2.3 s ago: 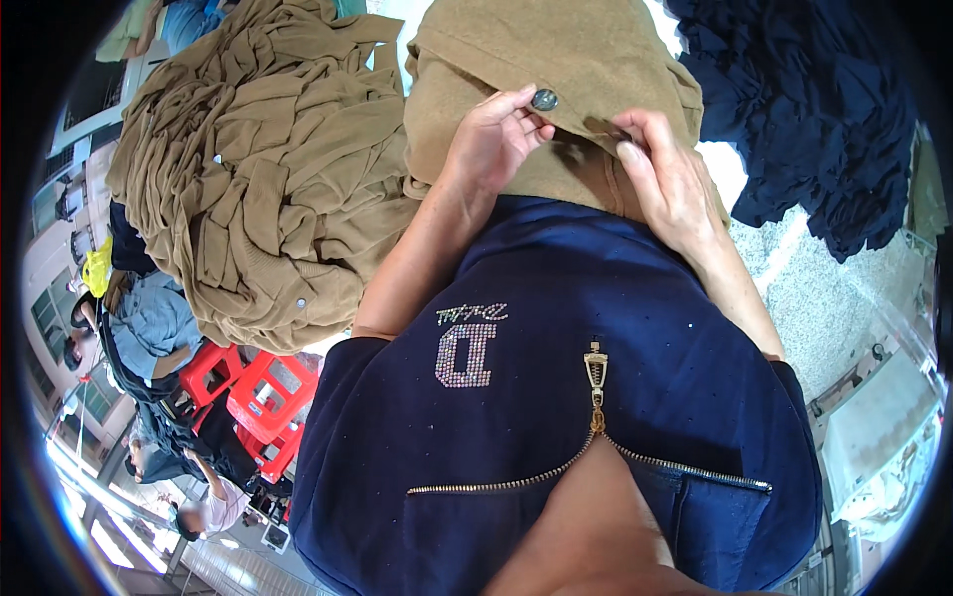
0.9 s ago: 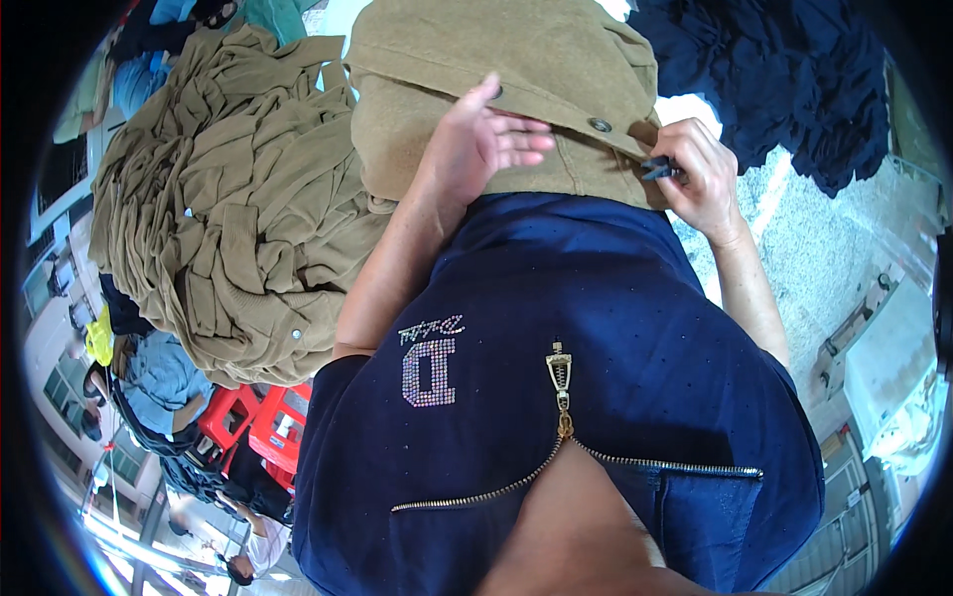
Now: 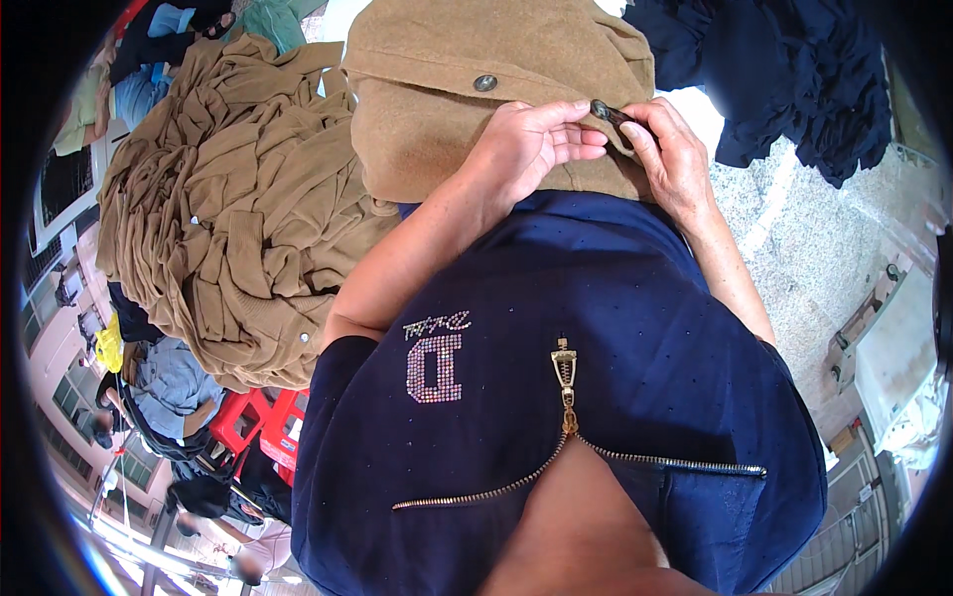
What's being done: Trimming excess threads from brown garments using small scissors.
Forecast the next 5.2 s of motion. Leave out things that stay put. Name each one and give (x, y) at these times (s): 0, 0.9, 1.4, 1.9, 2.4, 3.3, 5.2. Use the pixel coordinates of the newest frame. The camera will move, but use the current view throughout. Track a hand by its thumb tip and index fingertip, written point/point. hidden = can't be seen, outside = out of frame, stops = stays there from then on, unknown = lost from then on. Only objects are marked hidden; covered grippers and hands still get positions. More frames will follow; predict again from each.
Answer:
small black thread scissors: (618, 119) (691, 155) (674, 210) (707, 186) (721, 174) hidden (794, 7)
brown buttoned cardigan: (494, 86) (511, 86) (509, 83) (516, 76) (526, 75) (502, 85) (474, 81)
left hand: (578, 102)/(595, 115) (545, 81)/(575, 89) (645, 133)/(659, 147) (632, 132)/(639, 144) (596, 132)/(597, 144) (631, 176)/(637, 159) (279, 117)/(297, 112)
right hand: (624, 125)/(627, 116) (679, 160)/(687, 148) (677, 194)/(684, 179) (682, 188)/(702, 166) (707, 182)/(706, 159) (734, 150)/(737, 141) outside

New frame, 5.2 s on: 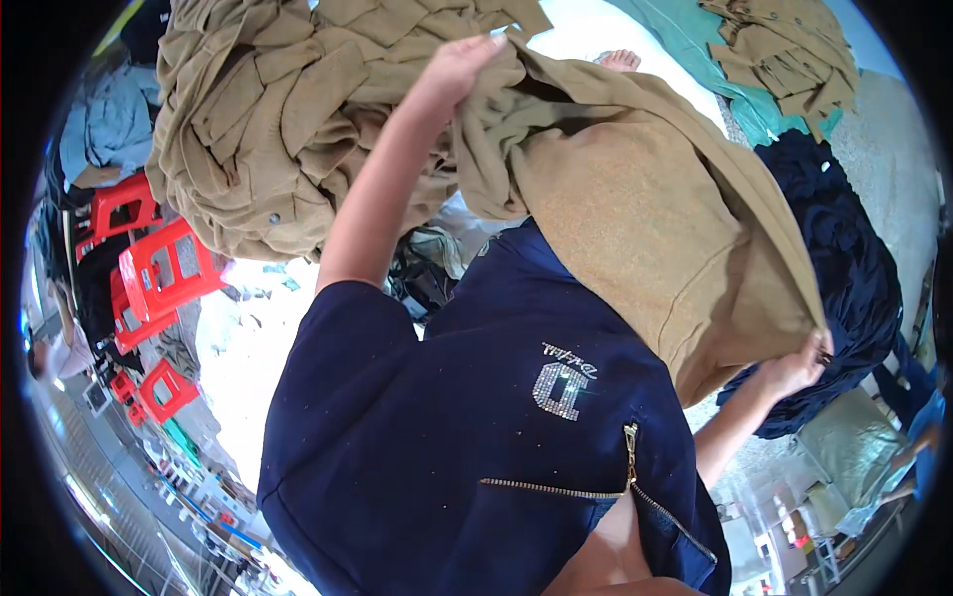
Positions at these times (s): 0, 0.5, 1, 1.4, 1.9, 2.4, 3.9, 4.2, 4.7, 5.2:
small black thread scissors: (822, 356) (703, 271) (762, 200) (797, 219) (716, 317) (681, 260) (713, 214) (717, 212) (705, 209) (682, 240)
brown buttoned cardigan: (648, 216) (681, 210) (654, 218) (664, 229) (687, 237) (688, 229) (668, 215) (667, 213) (669, 216) (642, 207)
left hand: (501, 39)/(508, 50) (673, 252)/(672, 230) (579, 160)/(577, 153) (636, 139)/(637, 131) (696, 178)/(689, 161) (673, 209)/(677, 194) (670, 200)/(664, 184) (667, 189)/(665, 175) (666, 183)/(678, 169) (512, 155)/(512, 142)
right hand: (814, 333)/(817, 327) (676, 266)/(673, 252) (722, 185)/(718, 171) (771, 201)/(771, 181) (727, 251)/(740, 245) (682, 225)/(687, 213) (692, 194)/(700, 192) (691, 195)/(710, 172) (680, 192)/(690, 181) (675, 239)/(680, 230)

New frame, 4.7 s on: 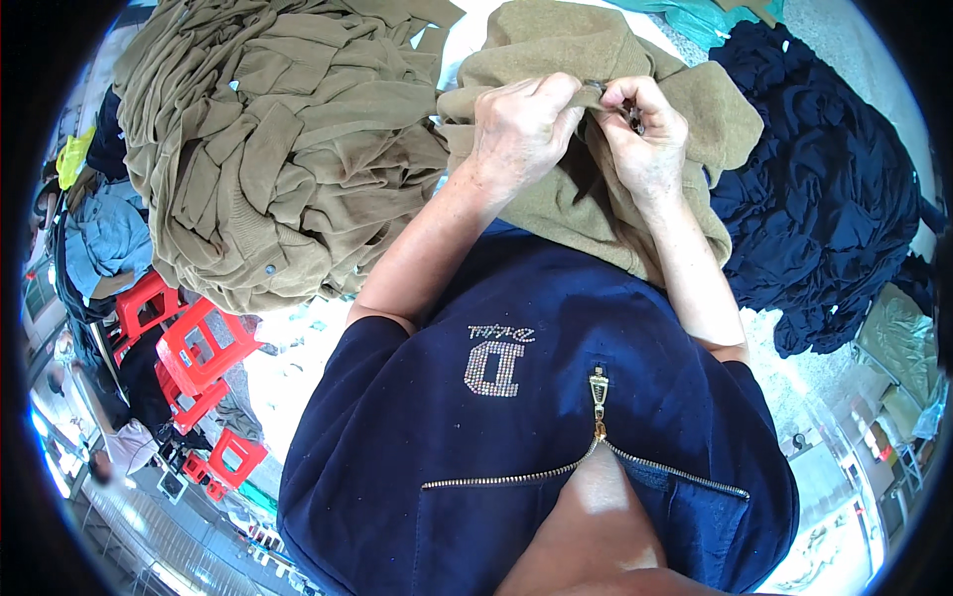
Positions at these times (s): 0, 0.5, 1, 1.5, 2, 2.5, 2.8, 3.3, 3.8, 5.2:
small black thread scissors: (633, 115) (639, 159) (601, 233) (578, 186) (611, 147) (637, 132) (643, 139) (635, 150) (648, 188) (786, 161)
brown buttoned cardigan: (596, 137) (585, 142) (575, 145) (587, 141) (579, 137) (582, 142) (583, 143) (586, 143) (584, 153) (624, 143)
left hand: (579, 105)/(580, 87) (447, 141)/(443, 129) (555, 111)/(550, 119) (549, 153)/(555, 127) (561, 151)/(555, 123) (583, 152)/(566, 140) (586, 150)/(572, 139) (586, 152)/(575, 141) (472, 190)/(467, 178) (552, 17)/(555, 23)
right hand: (601, 109)/(603, 94) (630, 160)/(634, 151) (597, 179)/(583, 155) (579, 158)/(565, 142) (585, 139)/(591, 132) (598, 136)/(603, 134) (605, 136)/(610, 128) (605, 147)/(607, 134) (639, 197)/(636, 178) (805, 170)/(804, 154)

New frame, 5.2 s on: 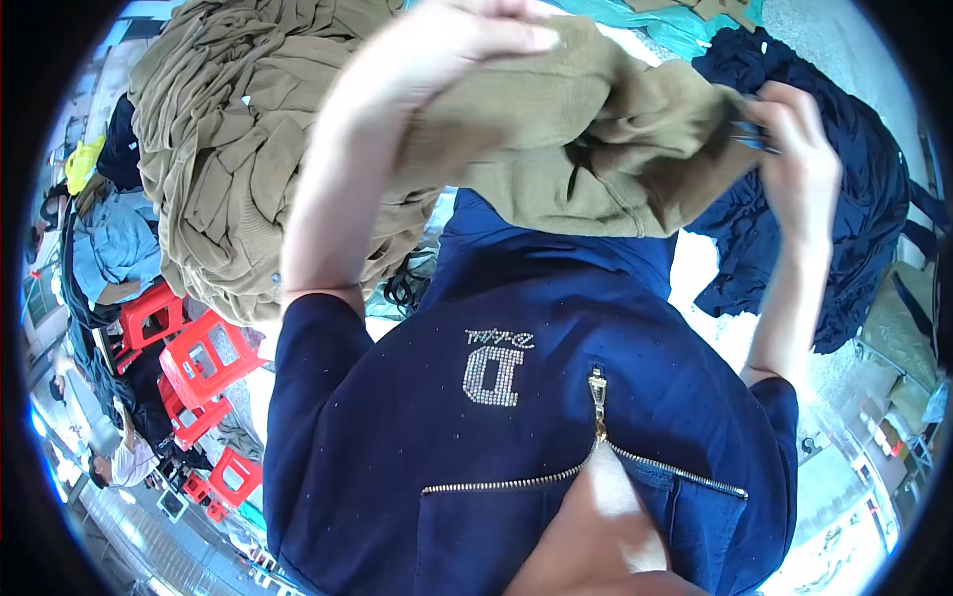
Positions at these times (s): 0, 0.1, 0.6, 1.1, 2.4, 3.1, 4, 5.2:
small black thread scissors: (752, 137) (662, 156) (636, 135) (637, 106) (628, 179) (624, 142) (630, 163) (577, 177)
brown buttoned cardigan: (596, 134) (579, 137) (573, 137) (568, 143) (570, 136) (568, 123) (571, 117) (577, 131)
left hand: (520, 27)/(526, 34) (590, 84)/(593, 85) (585, 127)/(587, 96) (585, 125)/(574, 106) (581, 98)/(588, 93) (575, 161)/(574, 133) (571, 135)/(571, 107) (485, 124)/(484, 119)
right hand: (772, 144)/(767, 126) (667, 134)/(656, 114) (600, 117)/(605, 85) (604, 114)/(603, 101) (602, 138)/(604, 125) (595, 152)/(600, 134) (599, 136)/(609, 136) (570, 194)/(562, 178)

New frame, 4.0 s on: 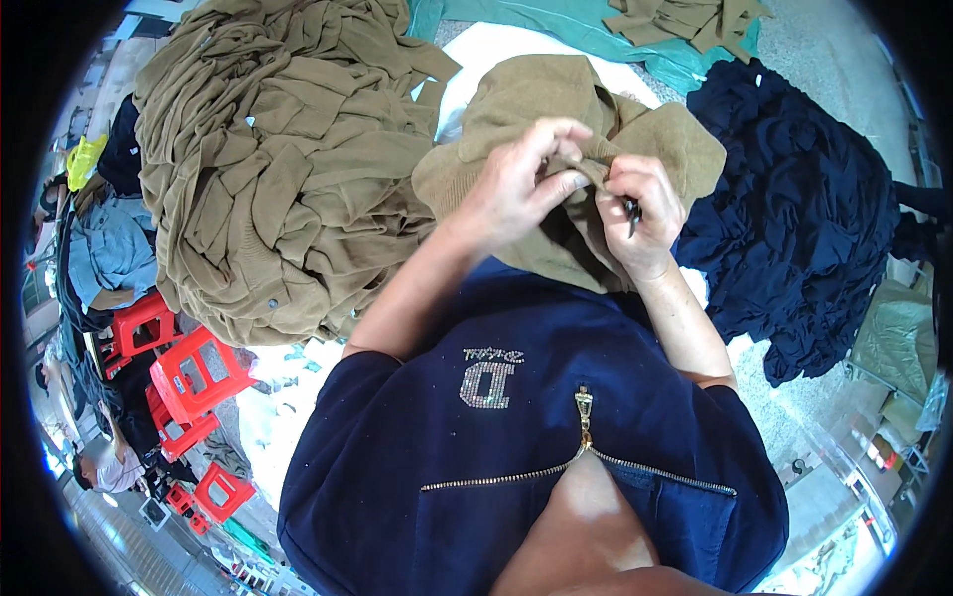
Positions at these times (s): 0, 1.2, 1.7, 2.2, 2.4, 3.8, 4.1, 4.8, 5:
small black thread scissors: (631, 213) (577, 219) hidden hidden hidden hidden (781, 206) (624, 208) (623, 206)
brown buttoned cardigan: (573, 156) (578, 169) (614, 125) (687, 39) stops
brown buttoned cardigan: hidden hidden hidden hidden (219, 196) (563, 180) (550, 179) stops
left hand: (576, 183)/(578, 156) (492, 164)/(490, 159) (414, 189)/(413, 188) (345, 161)/(317, 147) (238, 178)/(207, 186) unknown
right hand: (602, 185)/(613, 187) (570, 237)/(562, 219) unknown

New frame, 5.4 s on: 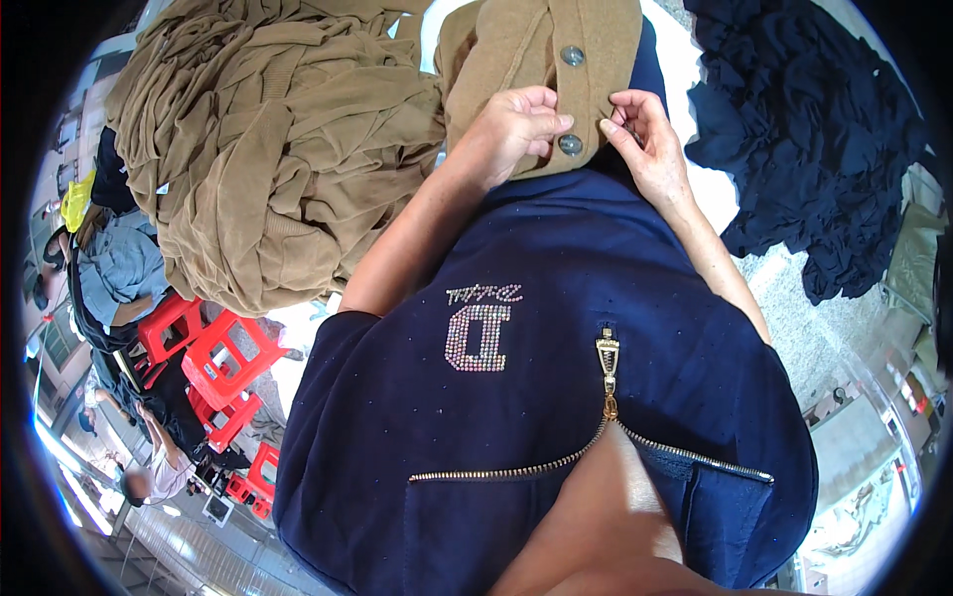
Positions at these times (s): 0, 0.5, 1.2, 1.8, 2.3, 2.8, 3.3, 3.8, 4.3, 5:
small black thread scissors: (618, 118) (654, 124) (614, 16) (856, 168) (842, 139) (617, 70) (797, 54) (614, 107) (579, 82) (604, 55)
brown buttoned cardigan: (539, 82) (541, 72) (536, 78) (621, 106) (603, 104) (517, 111) (571, 110) (572, 87) (564, 87) (566, 94)
left hand: (569, 118)/(573, 115) (579, 116)/(586, 109) (491, 121)/(494, 77) (714, 211)/(714, 183) (467, 73)/(461, 73) (503, 19)/(506, 25) (527, 17)/(532, 6) (540, 14)/(549, 17) (549, 54)/(543, 31) (557, 63)/(549, 36)
right hand: (602, 127)/(613, 103) (621, 121)/(634, 100) (621, 23)/(626, 10) (841, 160)/(832, 135) (817, 130)/(813, 118) (590, 86)/(561, 73) (712, 27)/(695, 2) (606, 67)/(584, 47) (577, 60)/(565, 46) (578, 52)/(566, 31)

